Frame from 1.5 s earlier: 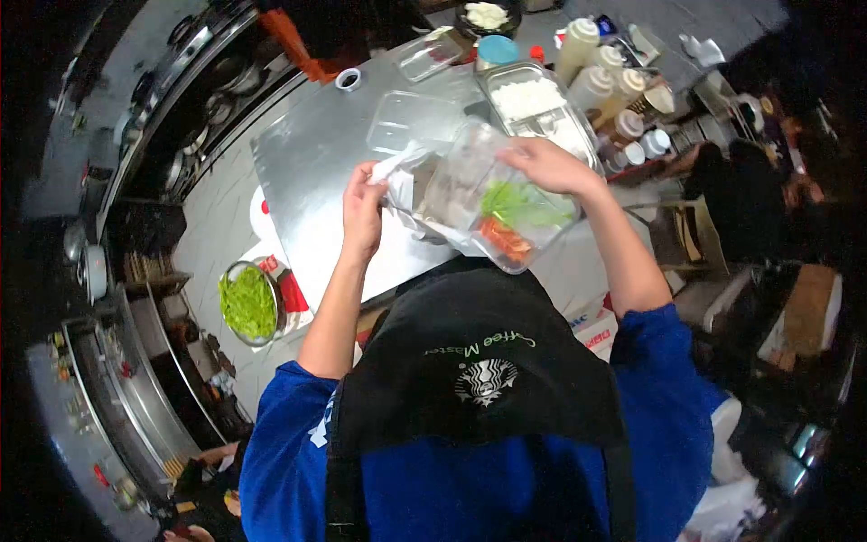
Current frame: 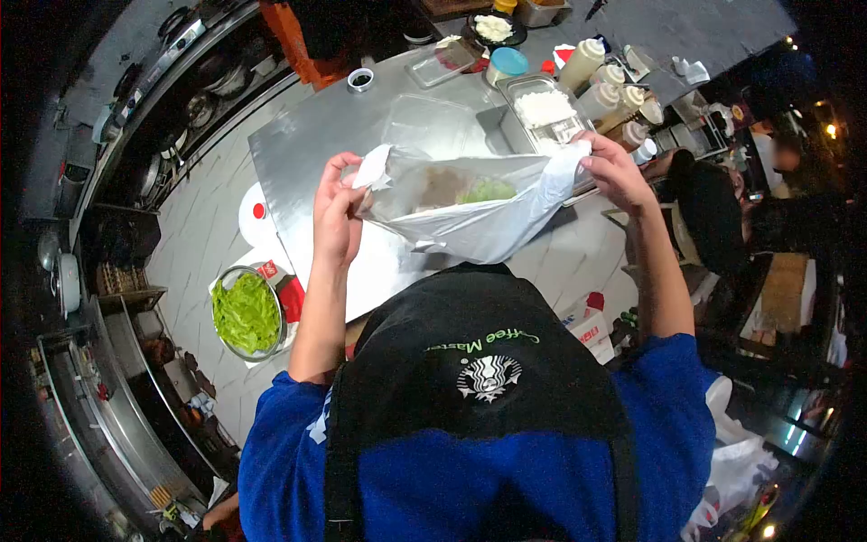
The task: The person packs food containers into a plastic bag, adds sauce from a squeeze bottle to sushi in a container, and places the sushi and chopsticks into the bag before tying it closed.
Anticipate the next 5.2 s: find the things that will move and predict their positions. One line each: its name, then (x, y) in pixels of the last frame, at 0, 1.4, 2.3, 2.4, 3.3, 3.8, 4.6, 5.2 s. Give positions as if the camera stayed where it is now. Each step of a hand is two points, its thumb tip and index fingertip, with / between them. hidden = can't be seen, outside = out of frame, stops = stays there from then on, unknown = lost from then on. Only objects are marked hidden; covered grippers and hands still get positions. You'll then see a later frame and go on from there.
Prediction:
clear food container with lettuce and meat: (454, 194) (397, 216) stops
white plastic bag: (467, 210) (442, 198) (442, 198) (442, 198) (442, 198) (442, 198) (442, 198) (403, 230)
bunch of wrapped chopsticks: hidden hidden (745, 133) (743, 134) (661, 102) (684, 140) (579, 119) (377, 194)
left hand: (358, 192)/(354, 162) (307, 191)/(281, 183) (739, 139)/(729, 132) (733, 140)/(725, 140) (665, 120)/(660, 122) (685, 167)/(680, 171) (328, 204)/(280, 207) (314, 224)/(322, 216)
right hand: (584, 161)/(573, 152) (676, 120)/(676, 122) (762, 135)/(753, 132) (765, 138)/(753, 129) (669, 90)/(673, 95) (695, 139)/(692, 144) (547, 146)/(522, 140) (399, 186)/(401, 179)

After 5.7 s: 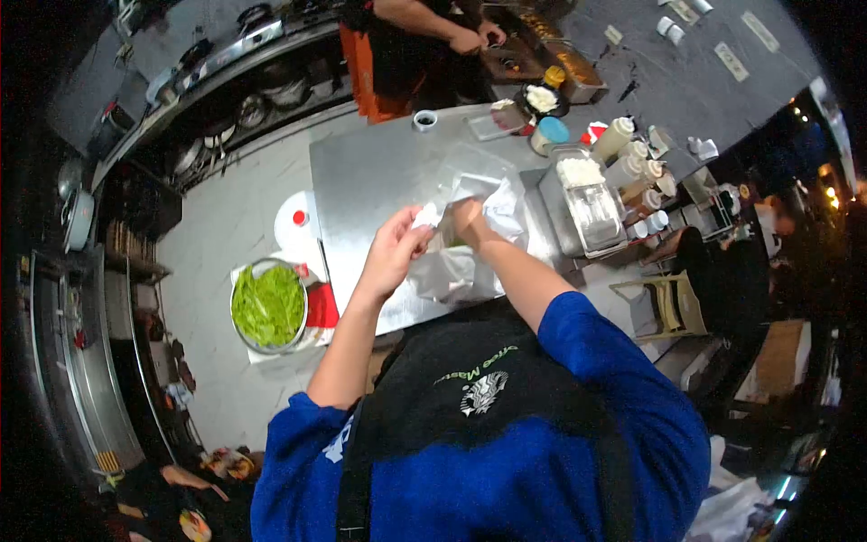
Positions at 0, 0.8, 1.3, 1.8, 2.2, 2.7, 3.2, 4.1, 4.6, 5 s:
clear food container with lettuce and meat: (454, 238) (467, 236) (471, 228) stops
squeeze bottle of pale yellow sauce with red mark: (665, 183) (665, 183) (665, 183) (665, 183) (665, 183) (665, 183) (665, 183) (663, 184) (689, 167) (688, 170)
left hand: (427, 226)/(433, 219) (412, 210)/(409, 200) (372, 243)/(377, 242) (436, 393)/(433, 398) (422, 365)/(425, 366) (410, 423)/(411, 424) (425, 382)/(428, 386) (496, 327)/(491, 333) (503, 320)/(497, 326) (584, 252)/(578, 257)
right hand: (449, 211)/(454, 211) (564, 194)/(563, 189) (588, 209)/(583, 199) (584, 275)/(578, 274) (563, 308)/(564, 308) (552, 381)/(550, 379) (567, 350)/(566, 357) (675, 189)/(677, 174) (701, 162)/(707, 156) (699, 165)/(702, 156)

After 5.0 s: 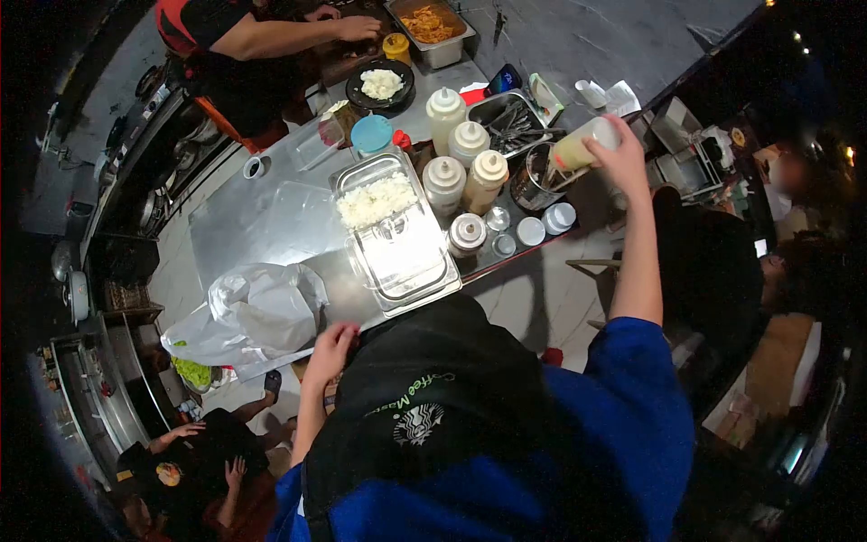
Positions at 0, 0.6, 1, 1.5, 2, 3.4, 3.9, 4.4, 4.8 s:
white plastic bag: (251, 317) (251, 317) (251, 317) (251, 317) (251, 317) (260, 308) (237, 315) (198, 311) (202, 318)
squeeze bottle of pale yellow sauce with red mark: (583, 145) (608, 140) (531, 156) hidden (282, 248) (479, 199) (459, 235) (349, 309) (336, 305)
left hand: (350, 329)/(354, 329) (500, 147)/(506, 151) (426, 211)/(423, 216) (213, 366)/(201, 360) (169, 376)/(161, 371) (228, 303)/(217, 301) (156, 326)/(162, 323) (134, 319)/(138, 317) (139, 328)/(145, 324)
right hand: (588, 138)/(604, 117) (678, 139)/(661, 115) (590, 141)/(523, 111) unknown

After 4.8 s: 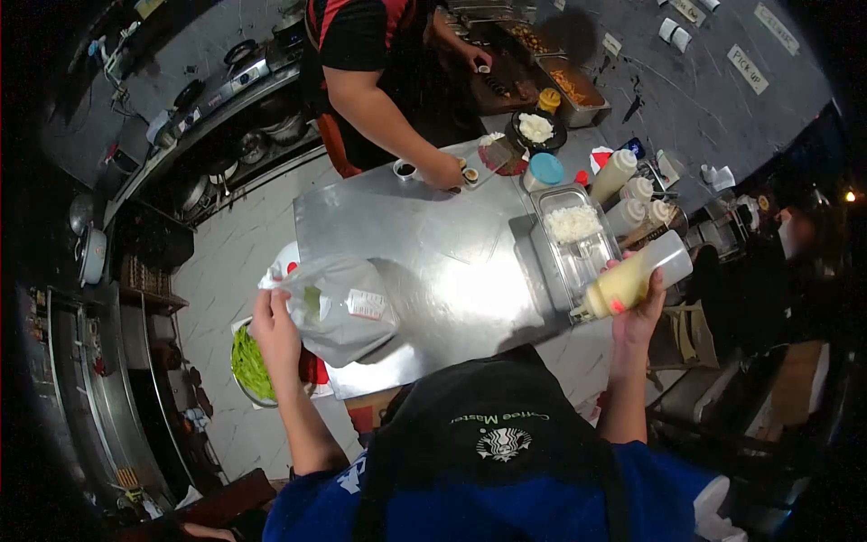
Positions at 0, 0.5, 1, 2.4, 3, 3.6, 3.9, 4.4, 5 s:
squeeze bottle of pale yellow sauce with red mark: (637, 276) (654, 240) (651, 230) (673, 256) (686, 269) (665, 243) (657, 236) (652, 237) (650, 235)
clear plastic lid: (447, 230) (447, 230) (447, 230) (485, 265) (581, 250) (576, 238) stops
left hand: (273, 293)/(279, 292) (400, 307)/(393, 289) (447, 369)/(450, 366) (502, 300)/(503, 290) (570, 293)/(579, 279) (463, 344)/(464, 335) (458, 347)/(456, 336) (449, 350)/(445, 334) (425, 354)/(410, 336)
right hand: (659, 269)/(633, 254) (674, 230)/(652, 219) (670, 218)/(644, 212) (699, 247)/(667, 236) (710, 262)/(681, 249) (688, 234)/(656, 225) (677, 227)/(649, 220) (676, 226)/(646, 218) (671, 223)/(637, 218)

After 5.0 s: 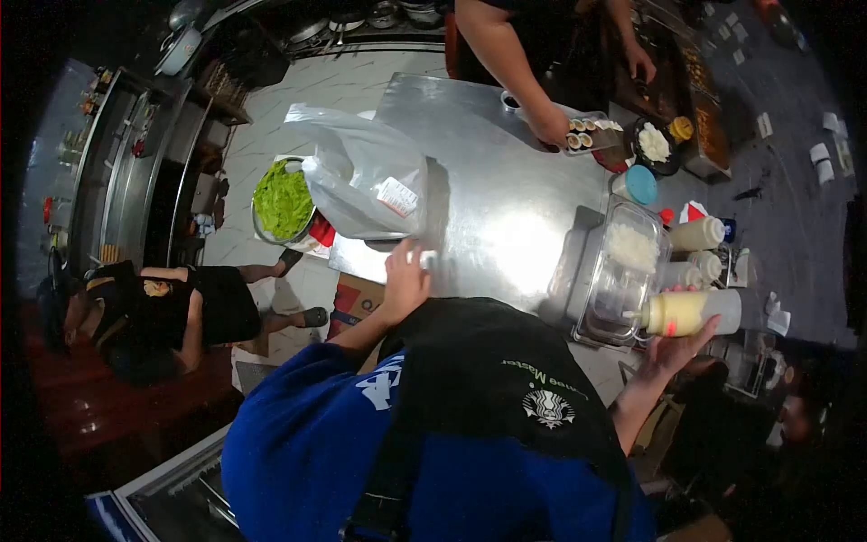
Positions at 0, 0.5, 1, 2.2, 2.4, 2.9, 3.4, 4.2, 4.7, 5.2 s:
squeeze bottle of pale yellow sauce with red mark: (691, 313) (690, 316) (689, 319) (691, 320) (690, 320) (688, 319) (688, 321) (690, 319) (679, 309) (671, 304)
left hand: (425, 273)/(422, 247) (444, 278)/(440, 276) (444, 280)/(445, 273) (447, 280)/(450, 272) (446, 281)/(451, 272) (446, 277)/(451, 270) (446, 276)/(450, 269) (488, 270)/(490, 267) (597, 317)/(600, 308) (586, 308)/(588, 303)

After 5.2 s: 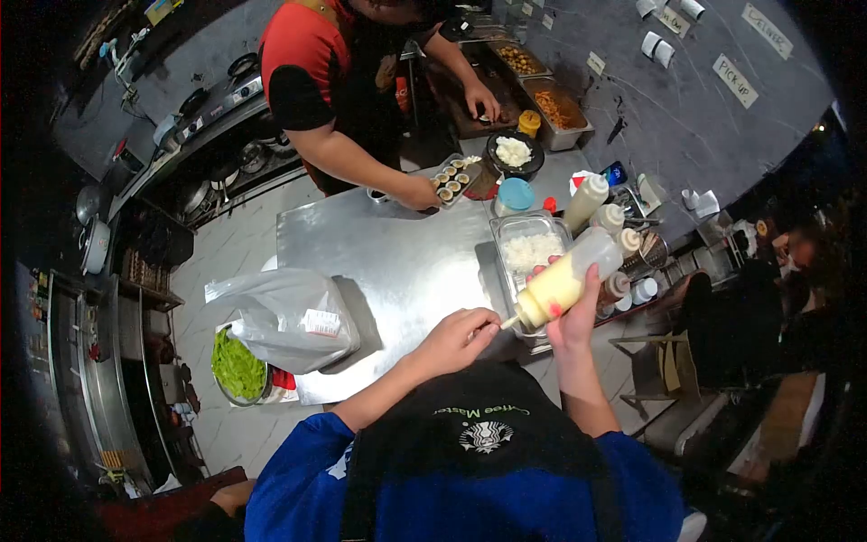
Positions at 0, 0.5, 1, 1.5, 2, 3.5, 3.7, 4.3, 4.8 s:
squeeze bottle of pale yellow sauce with red mark: (568, 278) (573, 288) (564, 287) (564, 286) (584, 283) (623, 215) (670, 268) (464, 305) (449, 279)
small clear sushi tray: (452, 180) (452, 180) (452, 180) (452, 180) (452, 180) (422, 274) (418, 303) (411, 318) (411, 318)
left hand: (493, 329)/(494, 324) (450, 341)/(451, 346) (443, 331)/(445, 332) (435, 335)/(438, 335) (424, 287)/(427, 291) (403, 300)/(401, 302) (396, 328)/(395, 330) (434, 333)/(436, 334) (442, 328)/(446, 331)
right hand: (595, 266)/(560, 258) (597, 275)/(567, 267) (589, 272)/(560, 265) (591, 272)/(560, 263) (613, 270)/(576, 264) (652, 222)/(604, 199) (547, 234)/(517, 220) (478, 290)/(461, 289) (443, 270)/(456, 259)

